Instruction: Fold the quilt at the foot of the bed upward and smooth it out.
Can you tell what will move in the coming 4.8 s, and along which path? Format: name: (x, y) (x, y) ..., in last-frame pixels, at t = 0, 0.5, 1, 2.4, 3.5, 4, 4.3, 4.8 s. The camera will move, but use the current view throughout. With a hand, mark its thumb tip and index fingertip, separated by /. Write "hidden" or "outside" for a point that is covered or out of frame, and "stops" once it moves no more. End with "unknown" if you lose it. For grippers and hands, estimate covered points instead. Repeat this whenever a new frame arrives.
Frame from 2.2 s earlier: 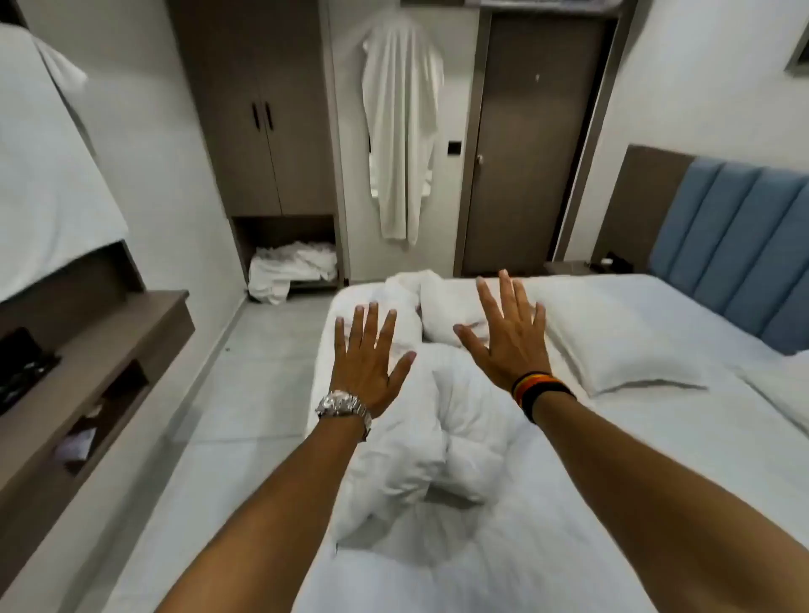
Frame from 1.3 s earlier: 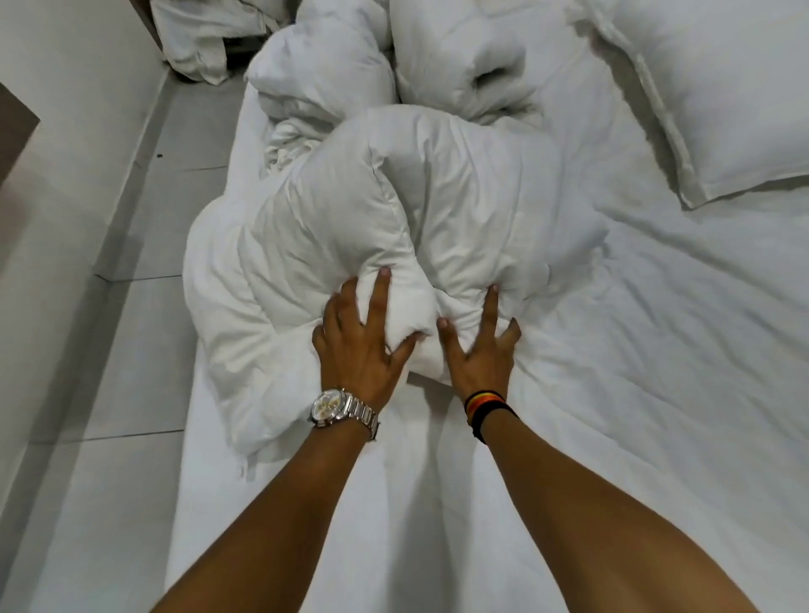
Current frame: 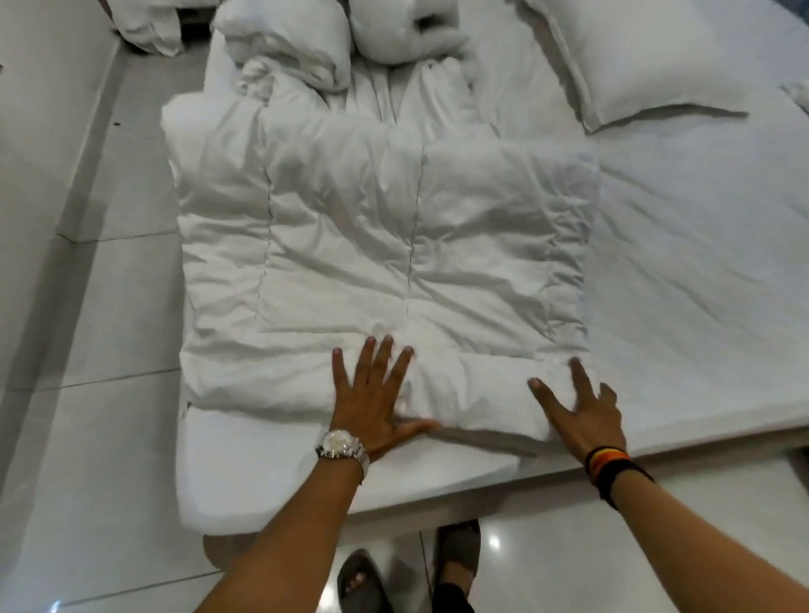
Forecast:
white quilt: (379, 215) (394, 263) (420, 341) (416, 315) (412, 259) (410, 269) (405, 276) (398, 259)
left hand: (436, 423)/(406, 350) (436, 420)/(393, 396) (533, 601)/(470, 577) (338, 484)/(316, 463) (282, 368)/(247, 354) (281, 378)/(246, 355) (251, 414)/(228, 390) (263, 378)/(219, 363)
right hand: (536, 382)/(575, 362) (533, 406)/(560, 394) (656, 553)/(680, 510) (479, 467)/(504, 422) (529, 333)/(571, 301) (547, 350)/(585, 319) (573, 377)/(598, 346) (526, 354)/(552, 320)

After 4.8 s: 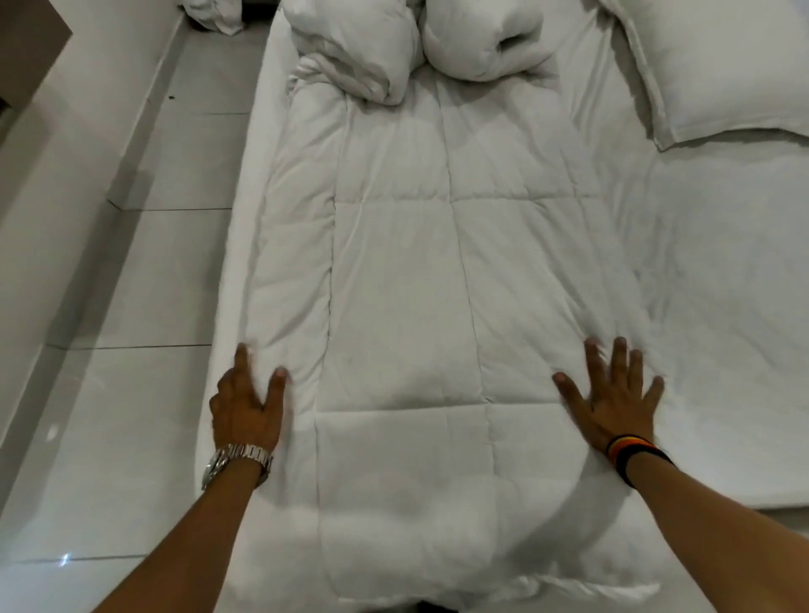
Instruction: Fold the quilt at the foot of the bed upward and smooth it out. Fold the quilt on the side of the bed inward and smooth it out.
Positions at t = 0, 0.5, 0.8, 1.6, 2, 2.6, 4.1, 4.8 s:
white quilt: (436, 259) (385, 272) (347, 277) (376, 174) (372, 151) (354, 132) (428, 116) (334, 42)
left hand: (280, 370)/(237, 347) (246, 352)/(223, 324) (209, 359)/(211, 334) (278, 121)/(278, 123) (282, 117)/(287, 98) (287, 84)/(282, 109) (372, 136)/(398, 118) outside
right hand: (563, 378)/(595, 344) (319, 352)/(368, 313) (274, 367)/(324, 335) (299, 167)/(344, 162) (304, 147)/(339, 145) (299, 126)/(337, 135) (485, 104)/(516, 111) outside/(373, 17)

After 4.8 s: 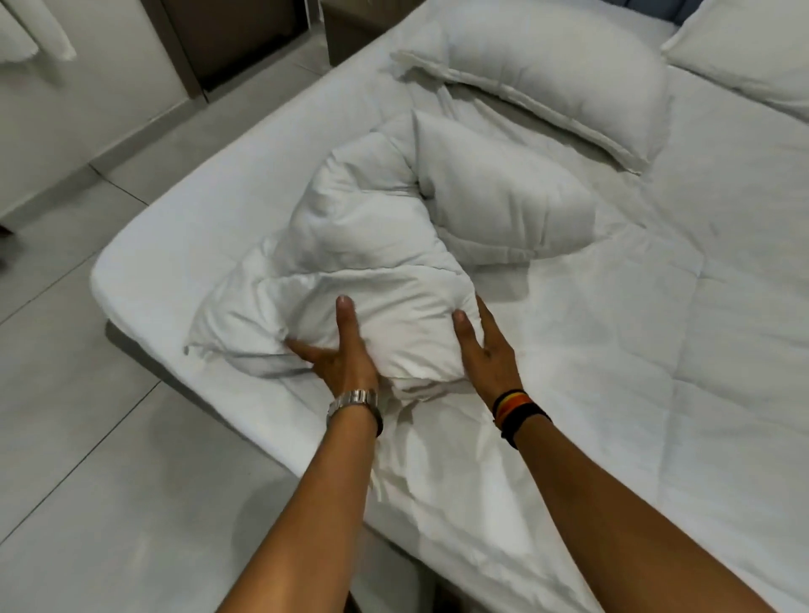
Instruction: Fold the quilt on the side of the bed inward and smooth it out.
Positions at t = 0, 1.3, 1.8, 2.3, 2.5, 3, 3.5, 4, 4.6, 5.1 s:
white quilt: (582, 379) (389, 260) (392, 272) (443, 305) (443, 303) (420, 276) (444, 325) (444, 325) (444, 325) (407, 318)
left hand: (348, 297)/(290, 336) (124, 233)/(118, 223) (216, 199)/(201, 166) (329, 242)/(322, 204) (362, 256)/(354, 217) (341, 171)/(318, 142) (332, 222)/(320, 193) (289, 239)/(282, 209) (144, 219)/(141, 187) (81, 186)/(97, 189)
right hand: (457, 309)/(473, 287) (168, 264)/(198, 236) (254, 195)/(278, 169) (348, 127)/(361, 104) (376, 103)/(446, 56) (300, 18)/(320, 9) (370, 178)/(389, 156) (313, 237)/(340, 226) (159, 226)/(197, 205) (165, 187)/(202, 167)

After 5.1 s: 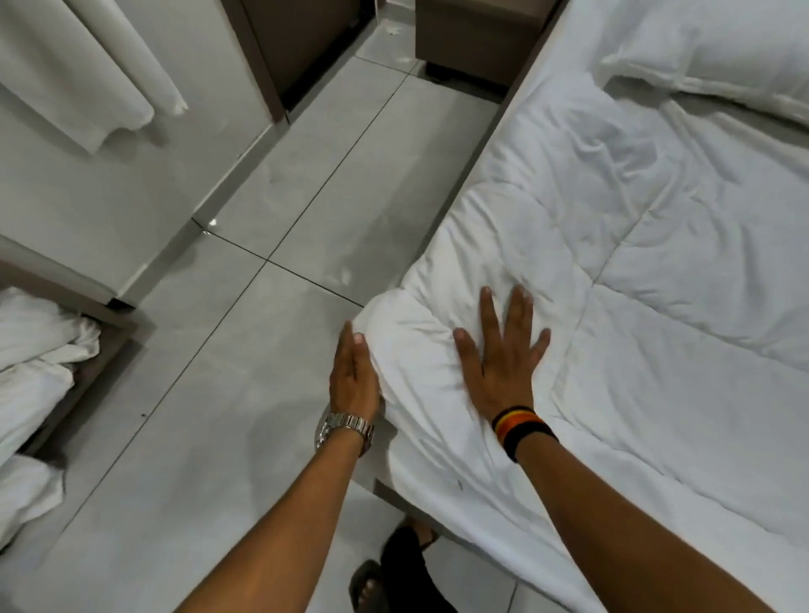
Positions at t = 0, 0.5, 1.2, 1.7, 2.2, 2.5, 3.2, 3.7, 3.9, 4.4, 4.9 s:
white quilt: (657, 404) (641, 386) (652, 390) (646, 396) (649, 378) (653, 384) (675, 402) (649, 407) (633, 417) (598, 418) (596, 390)
left hand: (355, 335)/(345, 321) (411, 294)/(400, 305) (326, 294)/(352, 308) (343, 316)/(343, 327) (327, 278)/(324, 285) (302, 314)/(300, 305) (345, 225)/(363, 250) (324, 223)/(346, 257) (341, 194)/(365, 244) (418, 160)/(429, 175) (381, 108)/(416, 148)
right hand: (465, 329)/(493, 291) (449, 298)/(472, 270) (402, 333)/(444, 314) (394, 293)/(441, 278) (392, 281)/(436, 268) (356, 305)/(406, 291) (346, 246)/(395, 235) (350, 231)/(396, 223) (380, 169)/(427, 161) (443, 129)/(480, 126) (439, 139)/(472, 139)

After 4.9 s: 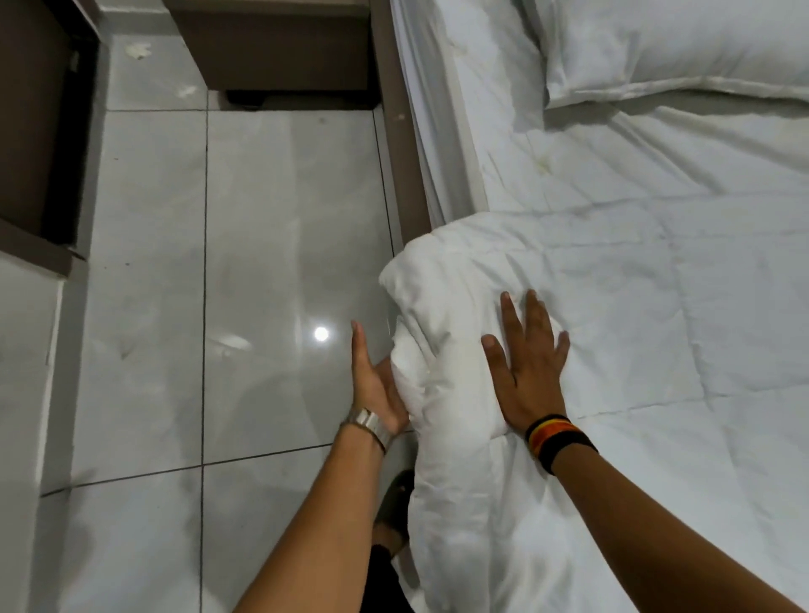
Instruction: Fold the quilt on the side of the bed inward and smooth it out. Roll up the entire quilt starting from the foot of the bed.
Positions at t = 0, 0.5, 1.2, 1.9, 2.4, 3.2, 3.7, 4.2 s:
white quilt: (670, 417) (676, 389) (676, 332) (782, 377) (711, 416) (658, 417) (671, 432) outside
left hand: (365, 315)/(424, 325) (398, 324)/(396, 323) (400, 280)/(393, 293) (470, 262)/(440, 253) (463, 320)/(417, 317) (424, 339)/(423, 363) (413, 282)/(420, 303) (684, 141)/(614, 136)
right hand: (493, 336)/(510, 295) (464, 324)/(490, 288) (490, 244)/(525, 226) (594, 542)/(646, 587) outside outside outside outside

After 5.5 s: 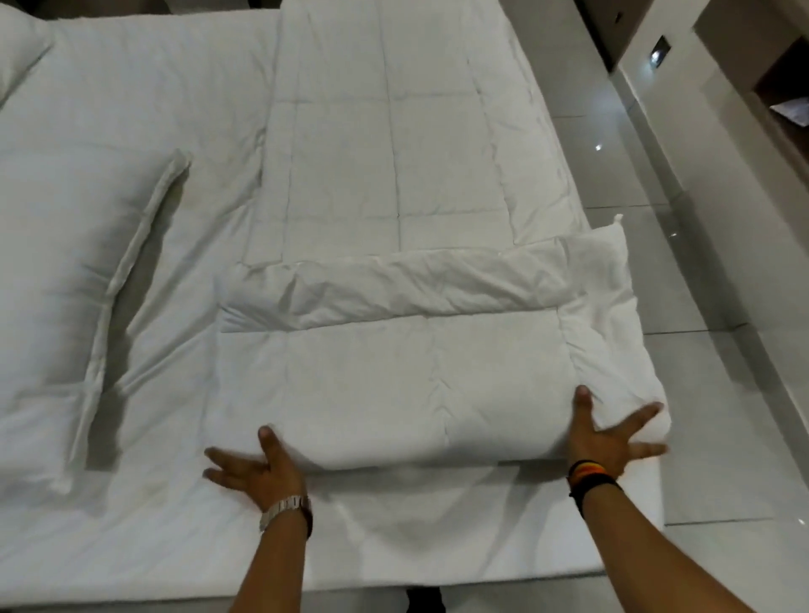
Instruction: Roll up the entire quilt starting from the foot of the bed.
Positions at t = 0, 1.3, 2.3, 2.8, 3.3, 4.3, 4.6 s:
white quilt: (417, 253) (461, 547) (431, 339) (398, 287) (397, 296) (414, 555) outside
left hand: (267, 428)/(214, 447) outside (154, 349)/(108, 335) (281, 390)/(259, 368) (250, 432)/(174, 480) outside outside
right hand: (580, 386)/(654, 406) outside (697, 309)/(756, 293) (525, 379)/(563, 356) (568, 405)/(663, 433) outside outside

